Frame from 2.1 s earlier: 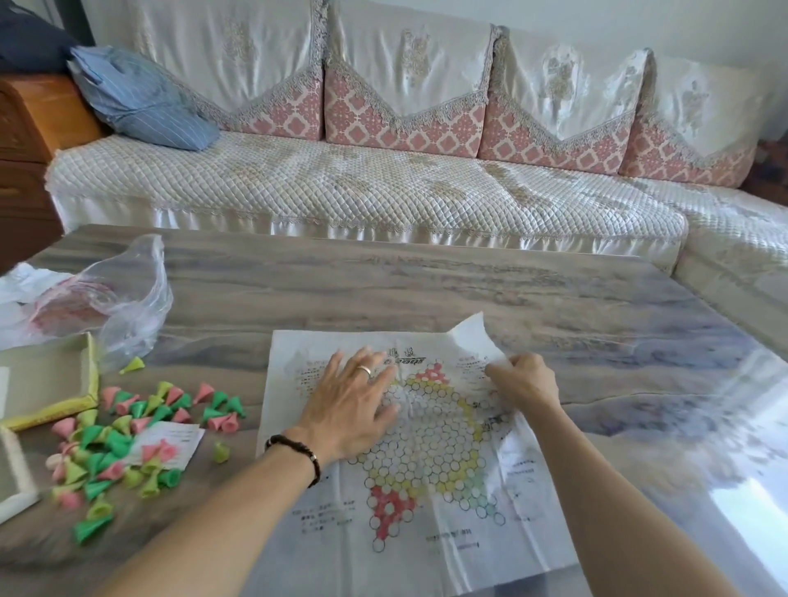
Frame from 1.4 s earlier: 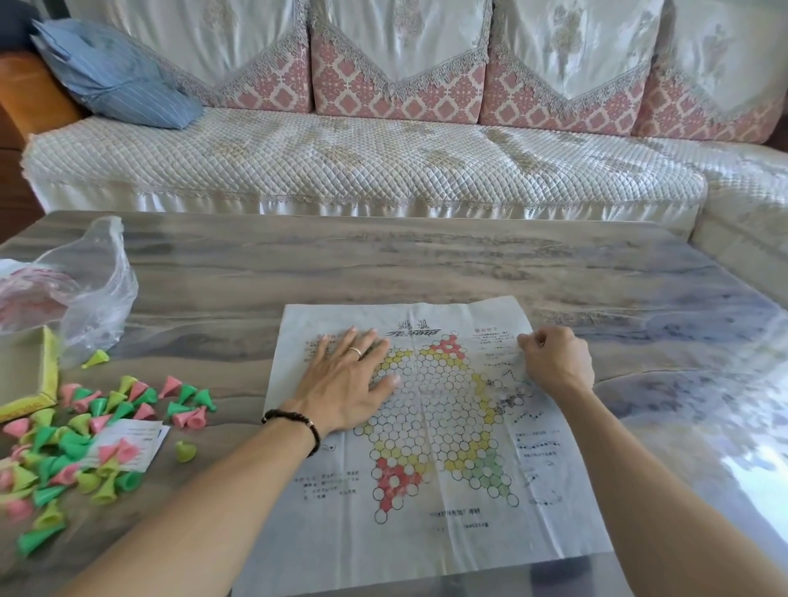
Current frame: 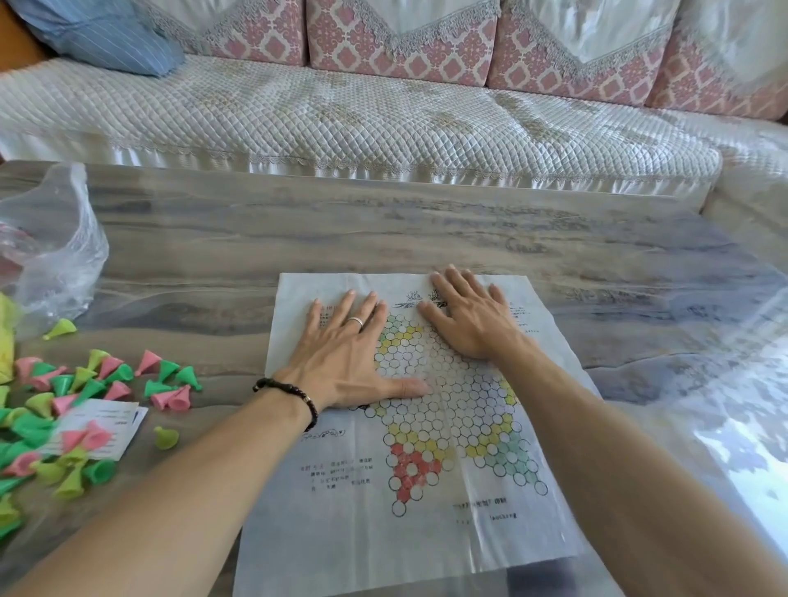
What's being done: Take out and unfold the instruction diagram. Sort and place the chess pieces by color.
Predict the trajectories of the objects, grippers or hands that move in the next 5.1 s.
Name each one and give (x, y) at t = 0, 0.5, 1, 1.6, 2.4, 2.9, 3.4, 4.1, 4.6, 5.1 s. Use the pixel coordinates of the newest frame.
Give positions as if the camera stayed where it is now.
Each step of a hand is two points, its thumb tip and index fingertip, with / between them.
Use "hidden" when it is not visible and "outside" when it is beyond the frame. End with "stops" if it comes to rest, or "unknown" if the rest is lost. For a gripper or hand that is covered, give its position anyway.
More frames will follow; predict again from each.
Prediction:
yellow-green cone piece: (165, 437) (165, 437) (165, 437) (165, 437) (165, 437) (165, 437) (122, 480) outside outside outside
yellow-green cone piece: hidden hidden hidden hidden hidden hidden (55, 478) (74, 572) (76, 593) (76, 593)
left hand: (425, 385)/(385, 294) (412, 392)/(367, 311) (437, 444)/(400, 347) (454, 491)/(417, 386) (351, 528)/(343, 424) (81, 555)/(86, 476) (78, 502)/(56, 466) (82, 571)/(99, 550) outside (18, 504)/(33, 483)
right hand: (424, 300)/(437, 269) (455, 327)/(474, 301) (456, 389)/(475, 349) (507, 427)/(528, 379) (449, 429)/(480, 377) (179, 457)/(182, 397) (148, 477)/(136, 452) (169, 546)/(146, 523) (151, 487)/(126, 467) (67, 456)/(71, 446)

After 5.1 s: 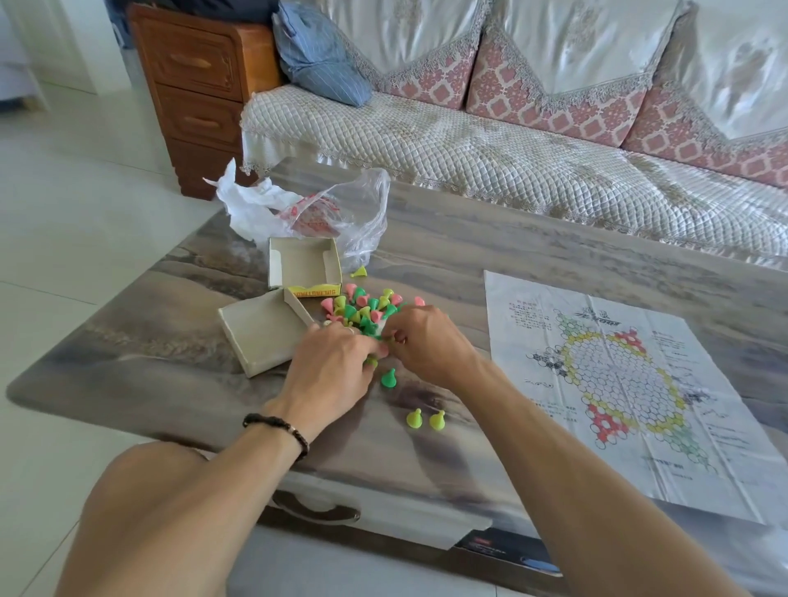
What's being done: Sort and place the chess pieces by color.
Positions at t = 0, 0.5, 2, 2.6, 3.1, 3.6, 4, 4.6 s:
yellow-green cone piece: hidden (453, 391) (473, 423) (489, 440) stops
yellow-green cone piece: (372, 362) hidden (446, 423) (454, 421) stops
left hand: (374, 362)/(384, 353) (379, 369)/(388, 368) (452, 431)/(464, 402) (394, 370)/(405, 355) (351, 308)/(354, 282) (356, 313)/(382, 306) (369, 309)/(378, 302) (365, 304)/(385, 302)
right hand: (389, 346)/(385, 341) (463, 390)/(455, 387) (472, 432)/(467, 412) (459, 353)/(455, 352) (383, 296)/(371, 283) (389, 300)/(381, 294) (389, 302)/(380, 295) (394, 290)/(391, 287)

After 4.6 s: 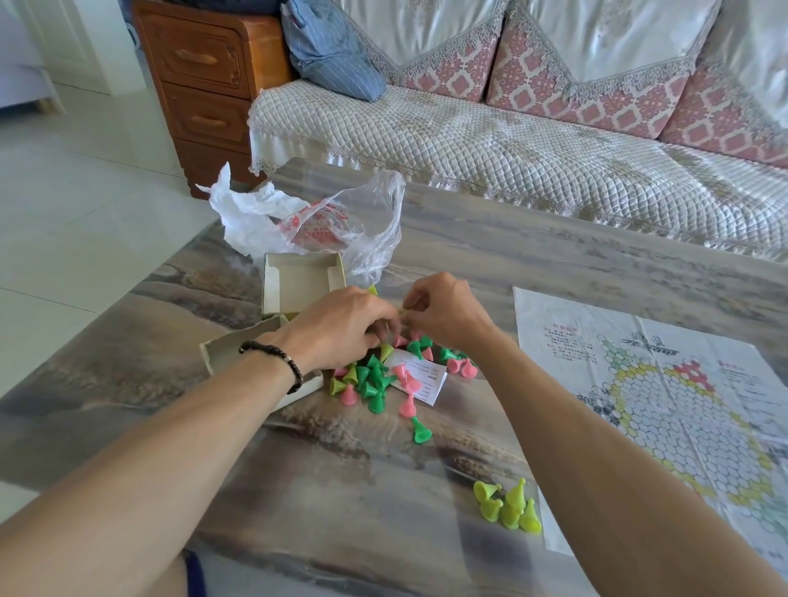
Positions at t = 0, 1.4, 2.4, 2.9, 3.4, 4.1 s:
yellow-green cone piece: hidden (469, 362) (526, 429) (533, 480) (509, 472) hidden
yellow-green cone piece: hidden hidden (496, 431) (502, 465) (493, 465) hidden
left hand: (374, 334)/(398, 332) (384, 355)/(394, 356) (487, 426)/(488, 423) (504, 441)/(504, 441) (451, 426)/(456, 414) (309, 379)/(329, 336)
right hand: (410, 315)/(405, 311) (467, 371)/(472, 364) (530, 433)/(534, 434) (539, 447)/(529, 464) (532, 407)/(522, 422) (339, 373)/(333, 358)

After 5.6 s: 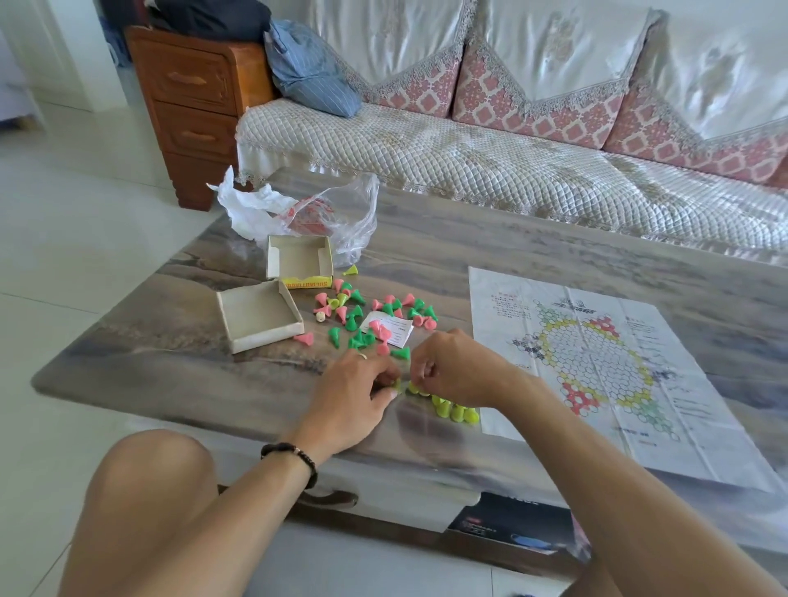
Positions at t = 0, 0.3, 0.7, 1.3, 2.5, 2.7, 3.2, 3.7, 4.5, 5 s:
yellow-green cone piece: (351, 271) (351, 271) (351, 271) (351, 271) (362, 290) (383, 311) (443, 368) (450, 376) hidden hidden
yellow-green cone piece: hidden hidden hidden (334, 301) (344, 288) (368, 312) (430, 371) (433, 375) hidden hidden
bunch of green cone pieces: (359, 340) (359, 340) (359, 340) (359, 340) (359, 340) (359, 340) (359, 340) (359, 340) (359, 340) (325, 358)
left hand: (398, 382)/(399, 377) (408, 391)/(409, 386) (405, 389)/(410, 361) (330, 301)/(339, 284) (341, 292)/(343, 291) (378, 338)/(379, 337) (424, 365)/(432, 360) (412, 362)/(427, 355) (371, 344)/(371, 317) (330, 355)/(337, 347)
right hand: (429, 377)/(416, 386) (427, 372)/(416, 377) (417, 339)/(405, 340) (368, 271)/(351, 266) (372, 288)/(366, 288) (399, 319)/(393, 318) (450, 366)/(444, 366) (443, 352)/(437, 359) (408, 344)/(396, 345) (382, 334)/(368, 330)

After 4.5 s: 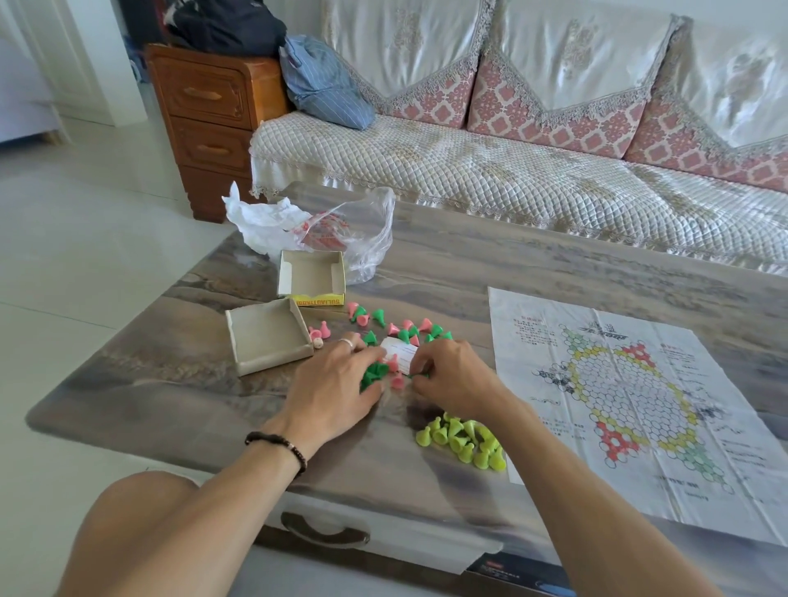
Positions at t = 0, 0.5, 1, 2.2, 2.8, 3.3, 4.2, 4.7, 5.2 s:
green cone piece: hidden hidden (321, 389) (311, 402) (311, 402) hidden hidden hidden hidden
bunch of green cone pieces: (373, 372) (336, 391) (295, 392) (311, 401) stops
green cone piece: hidden hidden (362, 338) (369, 334) (364, 329) (326, 393) (307, 401) hidden hidden
green cone piece: (359, 311) (359, 311) (359, 311) (362, 307) (319, 347) (272, 391) hidden hidden hidden
left hand: (385, 376)/(386, 345) (342, 388)/(349, 378) (307, 412)/(309, 340) (345, 309)/(359, 319) (328, 330)/(335, 314) (278, 405)/(283, 382) (295, 360)/(307, 334) (402, 323)/(428, 310) (415, 327)/(421, 325)
right hand: (425, 376)/(412, 377) (398, 366)/(383, 361) (328, 387)/(316, 374) (370, 335)/(362, 336) (361, 333)/(348, 334) (335, 395)/(313, 368) (375, 364)/(356, 353) (424, 340)/(427, 325) (450, 334)/(439, 330)

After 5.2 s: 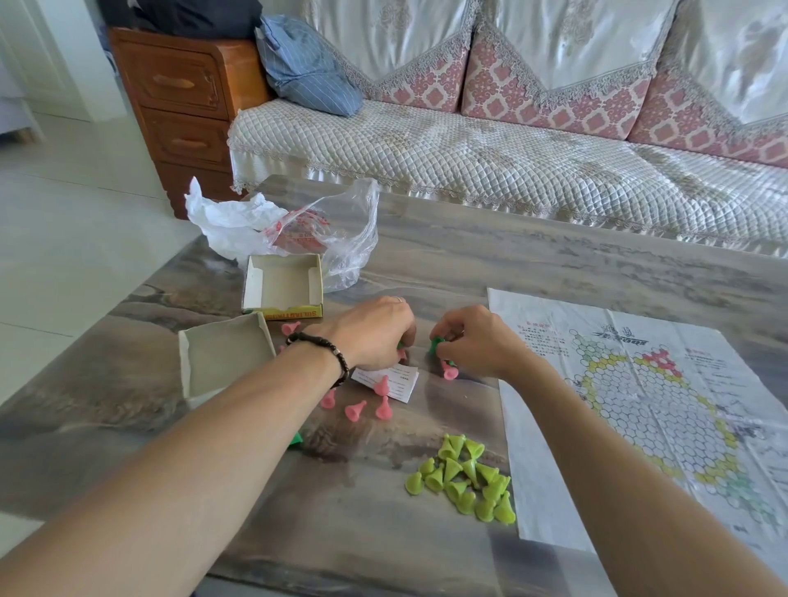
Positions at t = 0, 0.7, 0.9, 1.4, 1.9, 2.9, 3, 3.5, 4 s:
green cone piece: (436, 346) (444, 352) (438, 348) (313, 427) (292, 444) hidden hidden hidden hidden
green cone piece: hidden hidden hidden (282, 417) (242, 459) hidden hidden hidden hidden
green cone piece: (338, 345) (338, 345) (338, 345) (338, 345) (338, 345) hidden hidden hidden (233, 442)
green cone piece: hidden hidden hidden (400, 346) (400, 346) hidden hidden hidden (321, 435)
left hand: (403, 343)/(411, 338) (397, 352)/(399, 345) (393, 346)/(392, 341) (286, 429)/(286, 418) (268, 465)/(256, 451) (374, 315)/(373, 305) (376, 318)/(377, 309) (350, 333)/(353, 331) (221, 452)/(238, 421)
right hand: (445, 350)/(433, 345) (447, 362)/(439, 352) (445, 357)/(435, 347) (319, 441)/(307, 422) (295, 454)/(292, 429) (409, 331)/(402, 321) (414, 333)/(404, 330) (396, 317)/(388, 322) (321, 438)/(310, 432)

